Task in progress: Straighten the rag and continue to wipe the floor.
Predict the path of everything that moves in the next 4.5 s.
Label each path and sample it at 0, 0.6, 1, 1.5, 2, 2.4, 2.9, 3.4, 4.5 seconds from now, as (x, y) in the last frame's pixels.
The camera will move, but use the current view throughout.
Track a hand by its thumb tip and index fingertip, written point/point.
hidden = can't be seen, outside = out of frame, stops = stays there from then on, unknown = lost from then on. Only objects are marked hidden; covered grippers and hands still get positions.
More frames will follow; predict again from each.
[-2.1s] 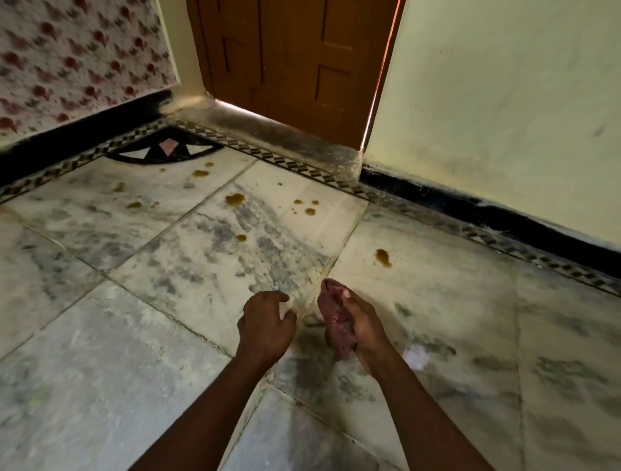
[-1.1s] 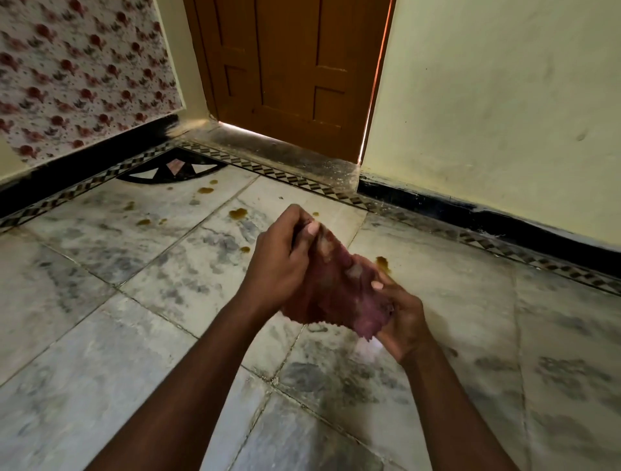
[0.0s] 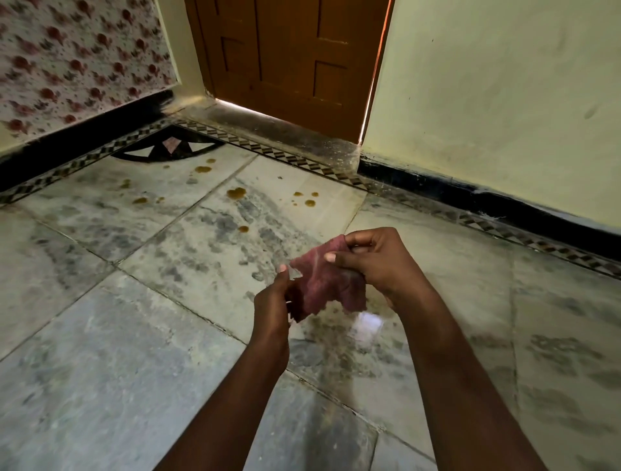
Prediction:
small maroon rag: (325, 279) (341, 286) (341, 281) (336, 286) (330, 287) (330, 273) (351, 266) (341, 286) (310, 250)
left hand: (285, 268)/(309, 286) (297, 275)/(294, 284) (301, 265)/(309, 283) (307, 271)/(305, 285) (305, 258)/(292, 264) (307, 261)/(308, 251) (329, 256)/(327, 256) (263, 288)/(260, 275) (250, 275)/(242, 263)
right hand: (327, 258)/(328, 251) (343, 254)/(353, 256) (348, 251)/(353, 252) (337, 265)/(349, 260) (353, 263)/(362, 258) (354, 270)/(360, 255) (372, 258)/(380, 254) (323, 290)/(330, 270) (294, 264)/(297, 243)

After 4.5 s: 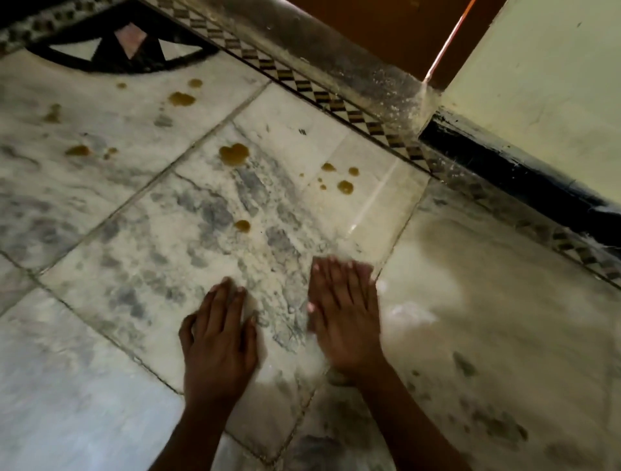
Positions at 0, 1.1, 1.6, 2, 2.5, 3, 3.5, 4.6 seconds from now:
small maroon rag: (342, 282) (286, 252) (258, 213) (209, 209) (208, 211) (206, 219) (200, 196) (192, 203)
left hand: (248, 321)/(237, 292) (114, 273)/(95, 247) (112, 272)/(98, 250) stops
right hand: (316, 301)/(324, 264) (265, 260)/(288, 235) (236, 225)/(254, 198) (190, 227)/(194, 194) (190, 232)/(190, 200) (189, 239)/(189, 210) (186, 213)/(183, 187) (177, 222)/(166, 193)

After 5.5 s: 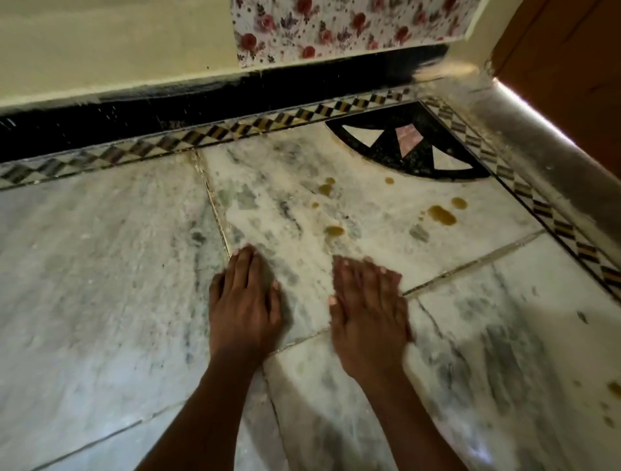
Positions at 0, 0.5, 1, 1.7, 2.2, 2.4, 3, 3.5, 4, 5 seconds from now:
small maroon rag: (368, 286) (364, 255) (376, 221) (335, 186) (355, 197) (332, 218) (367, 208) (371, 175) (370, 160) (328, 139)
left hand: (274, 283)/(255, 254) (273, 281)/(254, 254) (273, 282)/(258, 247) (270, 283)/(254, 250) (271, 286)/(254, 249) (271, 284)/(256, 248) (264, 238)/(256, 208) (259, 213)/(247, 191) stops
right hand: (336, 297)/(352, 264) (339, 263)/(349, 233) (347, 213)/(362, 193) (302, 190)/(310, 167) (320, 191)/(337, 172) (309, 235)/(306, 208) (338, 199)/(355, 180) (338, 163)/(355, 151) (340, 147)/(359, 134) (296, 133)/(311, 118)

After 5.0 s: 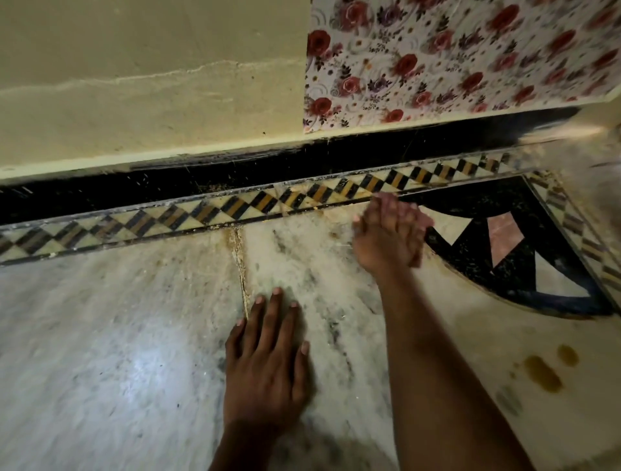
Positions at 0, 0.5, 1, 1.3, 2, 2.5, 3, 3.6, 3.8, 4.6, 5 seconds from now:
small maroon rag: (398, 225) (448, 237) (479, 230) (506, 284) (460, 243) (435, 324) (420, 354) (380, 345) (443, 349) (502, 406) (583, 360)
left hand: (300, 346)/(291, 303) (299, 345)/(289, 302) (299, 346)/(288, 303) (299, 345)/(288, 303) (300, 347)/(288, 302) (301, 344)/(288, 303) (298, 345)/(287, 306) (300, 343)/(287, 304) (301, 344)/(289, 304) (380, 372)/(364, 326) (380, 369)/(362, 321)
right hand: (359, 213)/(380, 191) (410, 216)/(433, 200) (447, 210)/(470, 196) (476, 272)/(492, 247) (427, 230)/(454, 212) (449, 318)/(446, 298) (463, 340)/(461, 327) (365, 361)/(360, 321) (426, 346)/(448, 313) (482, 401)/(502, 367) (560, 348)/(576, 322)

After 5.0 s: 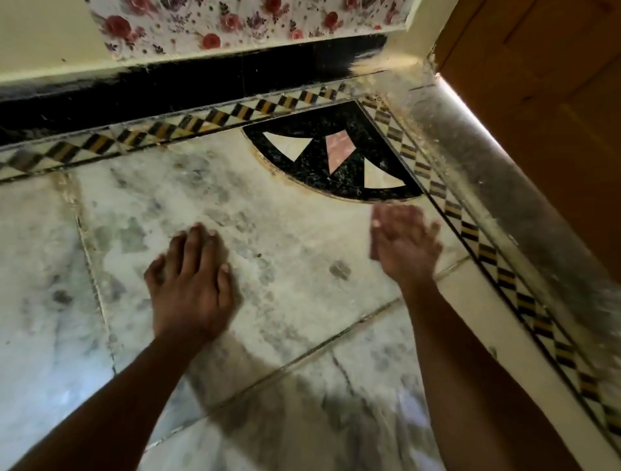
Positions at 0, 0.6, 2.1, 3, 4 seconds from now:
small maroon rag: (397, 229) (399, 241) (387, 237) (365, 243) (358, 294)
left hand: (225, 265)/(208, 232) (220, 266)/(205, 234) (230, 269)/(211, 236) (271, 331)/(248, 291) (272, 330)/(250, 289)
right hand: (377, 223)/(393, 204) (382, 234)/(402, 223) (364, 237)/(386, 214) (339, 245)/(365, 220) (339, 302)/(359, 269)

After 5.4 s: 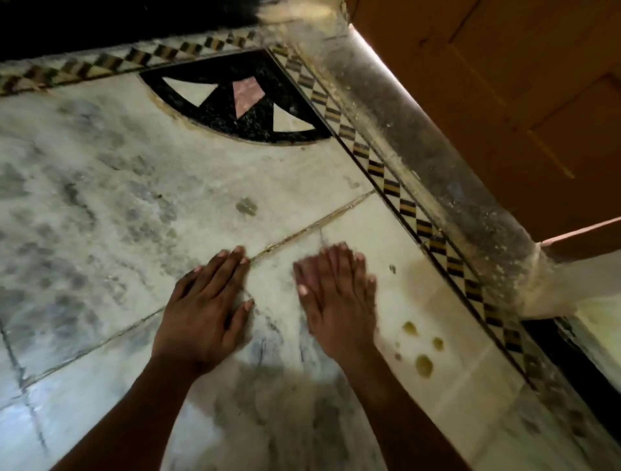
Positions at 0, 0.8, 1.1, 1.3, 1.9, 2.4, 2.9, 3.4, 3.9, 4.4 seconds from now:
small maroon rag: (328, 277) (361, 244) (374, 315) (373, 321) (404, 367) (391, 376) (423, 393) (459, 445) (459, 432) (436, 434)
left hand: (244, 298)/(241, 256) (248, 301)/(246, 259) (268, 327)/(256, 275) (300, 356)/(291, 310) (292, 344)/(284, 302) (295, 349)/(284, 304) (294, 345)/(281, 303) (351, 446)/(339, 391) (353, 440)/(340, 386) (352, 438)/(337, 385)
right hand: (310, 281)/(331, 248) (341, 235)/(366, 219) (358, 314)/(381, 283) (352, 325)/(373, 290) (392, 379)/(392, 335) (375, 387)/(385, 344) (412, 400)/(424, 357) (445, 453)/(460, 407) (447, 449)/(462, 395) (425, 455)/(433, 401)

